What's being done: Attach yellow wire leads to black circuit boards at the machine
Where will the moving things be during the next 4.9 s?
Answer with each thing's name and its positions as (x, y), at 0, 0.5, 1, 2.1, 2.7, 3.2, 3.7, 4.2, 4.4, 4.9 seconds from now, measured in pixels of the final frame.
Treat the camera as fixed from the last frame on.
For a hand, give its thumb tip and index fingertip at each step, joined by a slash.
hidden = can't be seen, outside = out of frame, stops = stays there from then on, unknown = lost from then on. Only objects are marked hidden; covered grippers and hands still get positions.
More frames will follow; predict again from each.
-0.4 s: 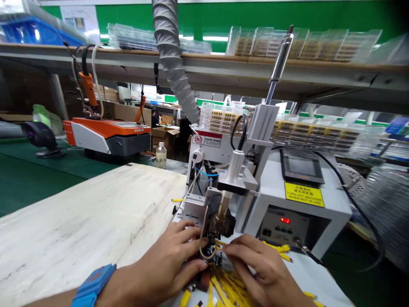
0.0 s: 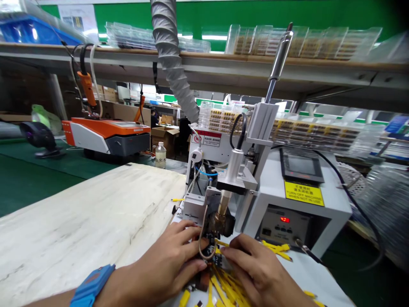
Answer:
left hand: (199, 262)/(212, 247) (202, 263)/(209, 262) (202, 259)/(213, 253) (202, 262)/(210, 247) (202, 264)/(207, 246) (201, 266)/(208, 243) (199, 260)/(206, 238) (201, 269)/(211, 236) (202, 267)/(209, 239) (203, 279)/(208, 238)
right hand: (237, 259)/(219, 253) (237, 260)/(218, 256) (234, 259)/(218, 252) (237, 257)/(221, 257) (240, 258)/(222, 257) (239, 257)/(223, 259) (238, 256)/(223, 258) (238, 256)/(221, 255) (236, 256)/(221, 255) (234, 264)/(222, 266)

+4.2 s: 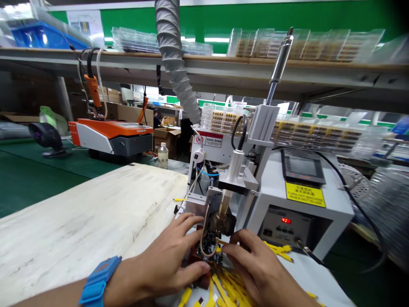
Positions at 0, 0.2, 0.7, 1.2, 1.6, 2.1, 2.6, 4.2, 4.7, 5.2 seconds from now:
black circuit board: (212, 252) (212, 253) (209, 258) (206, 262) (209, 264) hidden hidden hidden hidden hidden
yellow wire lead: (219, 250) (219, 250) (220, 256) (218, 262) (222, 262) hidden hidden hidden hidden hidden
bunch of black circuit boards with yellow leads: (208, 298) (208, 298) (208, 298) (208, 298) (208, 298) outside outside hidden outside outside
left hand: (202, 267)/(212, 235) (203, 265)/(210, 238) (204, 277)/(209, 237) (200, 289)/(206, 234) (201, 295)/(206, 231) outside outside unknown
right hand: (238, 255)/(222, 254) (237, 255)/(222, 253) (234, 262)/(223, 264) (231, 266)/(222, 272) (233, 267)/(230, 270) outside outside (228, 299)/outside outside outside

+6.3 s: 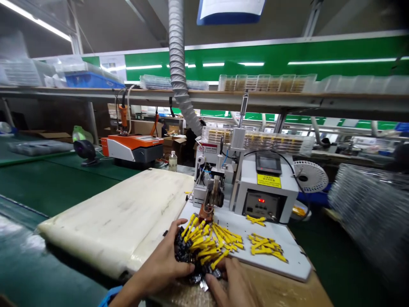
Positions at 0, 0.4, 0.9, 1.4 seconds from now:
bunch of black circuit boards with yellow leads: (199, 248) (185, 243) (166, 247) (163, 249)
left hand: (188, 268)/(187, 223) (180, 263)/(180, 225) (166, 258)/(155, 232) (166, 259)/(152, 232)

